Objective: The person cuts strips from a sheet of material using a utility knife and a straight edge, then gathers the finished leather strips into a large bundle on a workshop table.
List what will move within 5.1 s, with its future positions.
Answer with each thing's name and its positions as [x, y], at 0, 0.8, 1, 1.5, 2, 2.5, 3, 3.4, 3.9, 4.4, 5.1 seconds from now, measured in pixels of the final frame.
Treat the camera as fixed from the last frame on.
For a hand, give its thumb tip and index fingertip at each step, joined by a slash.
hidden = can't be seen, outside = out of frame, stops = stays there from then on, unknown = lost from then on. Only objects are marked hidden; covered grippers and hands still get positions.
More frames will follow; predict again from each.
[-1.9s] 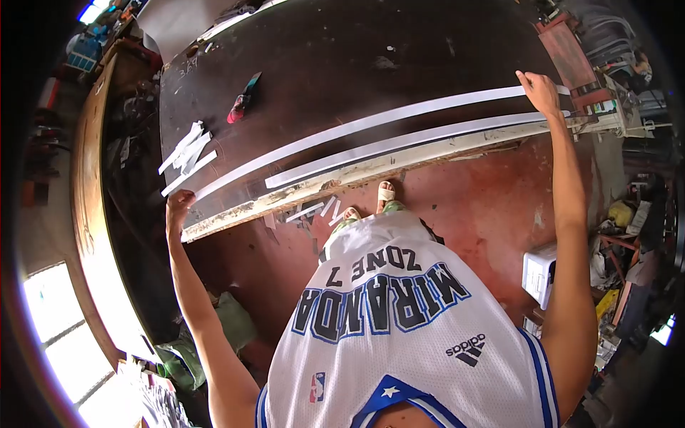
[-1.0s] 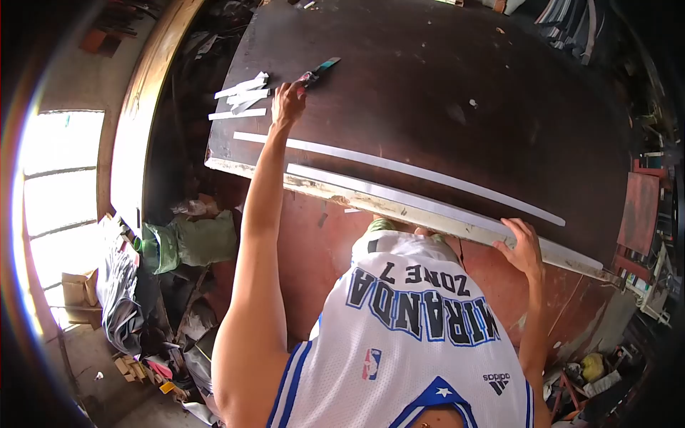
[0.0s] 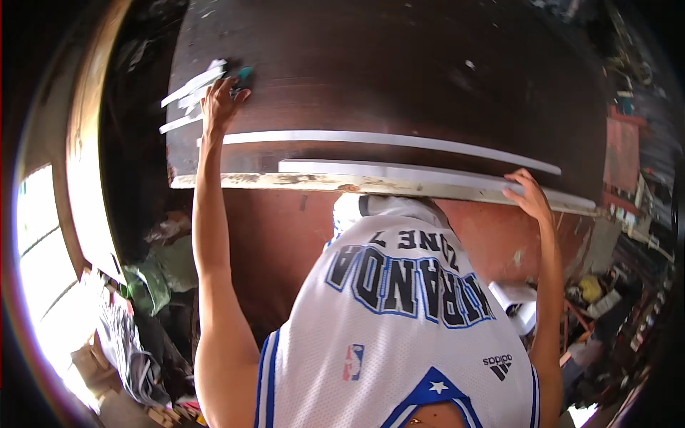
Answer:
stack of trimmed white strips: [433, 173] [466, 181] [458, 180] [455, 184] [441, 183] [452, 116] outside outside outside outside outside
red and teal knife: [238, 80] [162, 118] stops
left hand: [244, 91]/[237, 76] [305, 171]/[308, 157] [286, 171]/[289, 156] [281, 177]/[285, 157] [291, 181]/[292, 160] [265, 111]/[260, 81] outside outside outside outside outside
right hand: [506, 192]/[507, 177] [542, 203]/[540, 189] [535, 201]/[536, 189] [533, 208]/[537, 193] [532, 213]/[537, 194] [574, 166]/[586, 147] [599, 60]/[605, 42] [580, 39]/[582, 24] [574, 30]/[577, 19] [583, 53]/[591, 33] [576, 51]/[585, 54]

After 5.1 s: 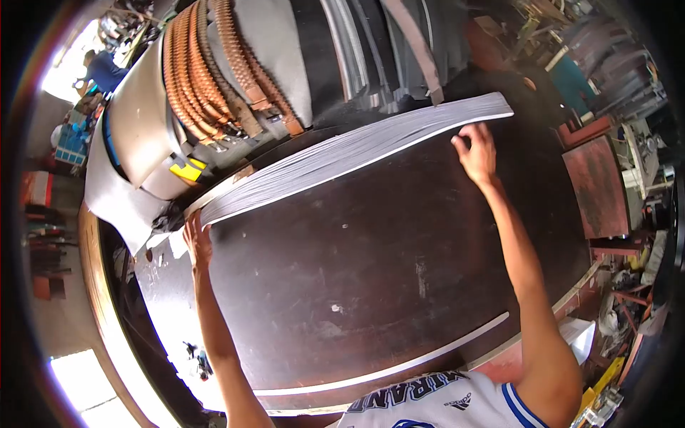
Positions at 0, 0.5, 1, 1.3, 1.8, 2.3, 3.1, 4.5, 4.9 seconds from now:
stack of trimmed white strips: [337, 156] [319, 161] [307, 153] [294, 156] [286, 155] [347, 4] stops
left hand: [208, 225]/[197, 210] [267, 237]/[258, 225] [293, 209]/[279, 189] [250, 224]/[233, 213] [207, 247]/[193, 240] [202, 257]/[187, 255] unknown
right hand: [455, 139]/[464, 134] [359, 185]/[356, 162] [344, 194]/[336, 172] [311, 216]/[298, 194] [314, 215]/[303, 194] [429, 264]/[427, 249] [465, 340]/[467, 332] [409, 335]/[407, 329] [371, 355]/[369, 348]

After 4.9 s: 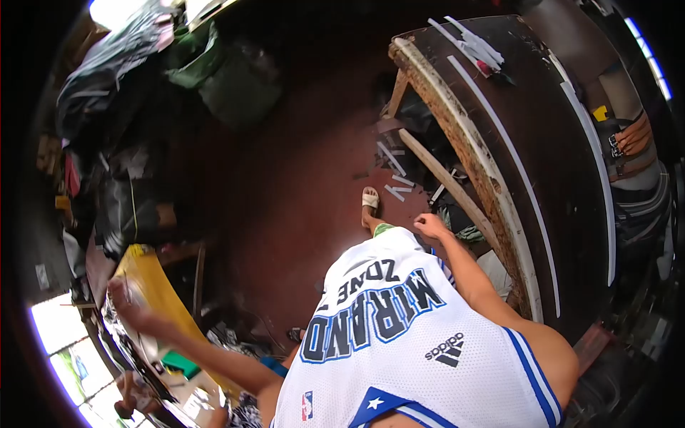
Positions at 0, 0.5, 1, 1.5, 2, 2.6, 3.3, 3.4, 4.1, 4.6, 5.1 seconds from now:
red and teal knife: [493, 72] [493, 72] [493, 72] [493, 72] [493, 72] [581, 100] hidden hidden hidden hidden hidden
pile of white offcuts: [475, 47] [475, 47] [475, 47] [475, 47] [511, 70] [501, 73] stops
bunch of short white scraps: [397, 177] [397, 177] [397, 177] [397, 177] [397, 177] [397, 177] [397, 177] [397, 177] [439, 252] [436, 247] [413, 253]
left hand: [136, 304]/[130, 296] [336, 330]/[336, 328] [276, 209]/[274, 205] [478, 103]/[492, 82] [506, 101]/[518, 92] [531, 114]/[535, 107] [414, 239]/[413, 239] [408, 227]/[406, 227] [410, 215]/[412, 214] [409, 222]/[414, 210] [411, 225]/[415, 214]
right hand: [414, 225]/[415, 222] [450, 228]/[450, 225] [471, 224]/[471, 223] [468, 301]/[467, 300] [388, 322]/[385, 321] [378, 331]/[375, 334] [429, 283]/[422, 285] [431, 274]/[425, 276] [434, 254]/[438, 259] [433, 250]/[437, 253] [436, 241]/[440, 246]

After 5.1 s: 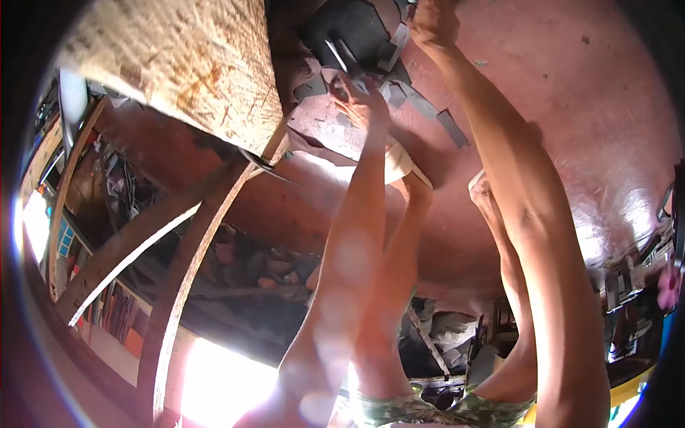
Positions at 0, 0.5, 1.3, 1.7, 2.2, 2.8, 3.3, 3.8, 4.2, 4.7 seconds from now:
bunch of short white scraps: [455, 69] [467, 126] [520, 325] hidden hidden hidden hidden hidden hidden hidden
small grey strip scraps: [345, 62] [369, 80] [422, 295] hidden hidden hidden hidden hidden hidden hidden
left hand: [370, 79]/[338, 72] [378, 99]/[363, 92] [410, 290]/[380, 282] outside unknown
right hand: [411, 4]/outside [460, 129]/[469, 122] [526, 285]/[515, 267] outside unknown

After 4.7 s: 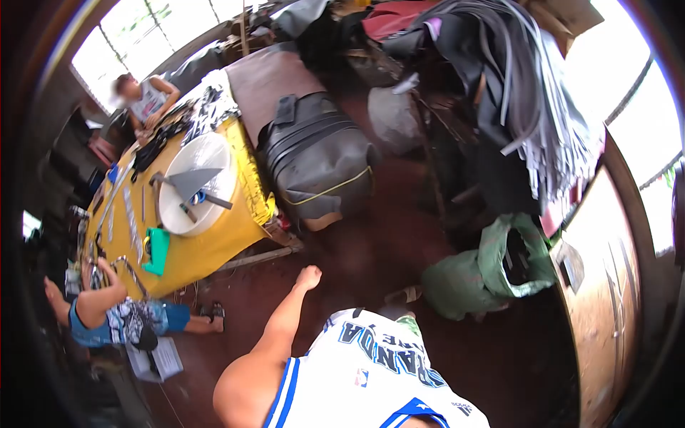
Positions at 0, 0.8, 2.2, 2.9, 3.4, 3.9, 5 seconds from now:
bunch of floppy pale grey strips: hidden [537, 38] [513, 12] stops
left hand: [319, 271]/[319, 273] [406, 121]/[405, 116] [500, 5]/[508, 3] [500, 6]/[507, 2] [499, 8]/[505, 3] [499, 11]/[506, 7] [501, 7]/[507, 9]
right hand: [418, 374]/[418, 377] [523, 141]/[521, 137] [520, 13]/[528, 17] [521, 16]/[524, 13] [518, 17]/[521, 11] [518, 18]/[520, 12] [615, 93]/[623, 95]

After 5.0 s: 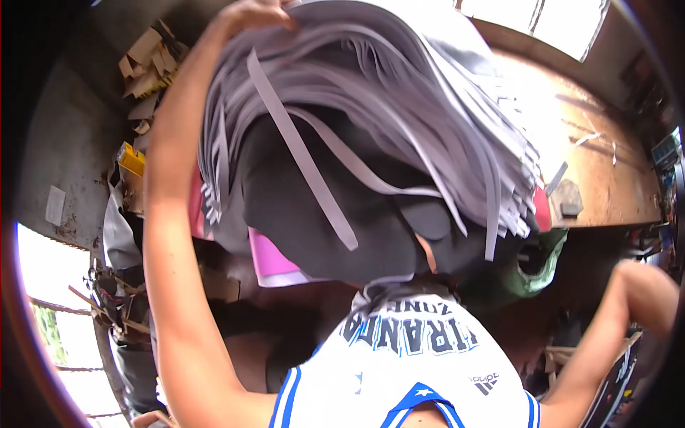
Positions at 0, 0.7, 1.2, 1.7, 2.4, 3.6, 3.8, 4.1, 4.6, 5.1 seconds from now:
bunch of floppy pale grey strips: [316, 15] outside outside outside outside hidden hidden [587, 336] [578, 360] [567, 400]

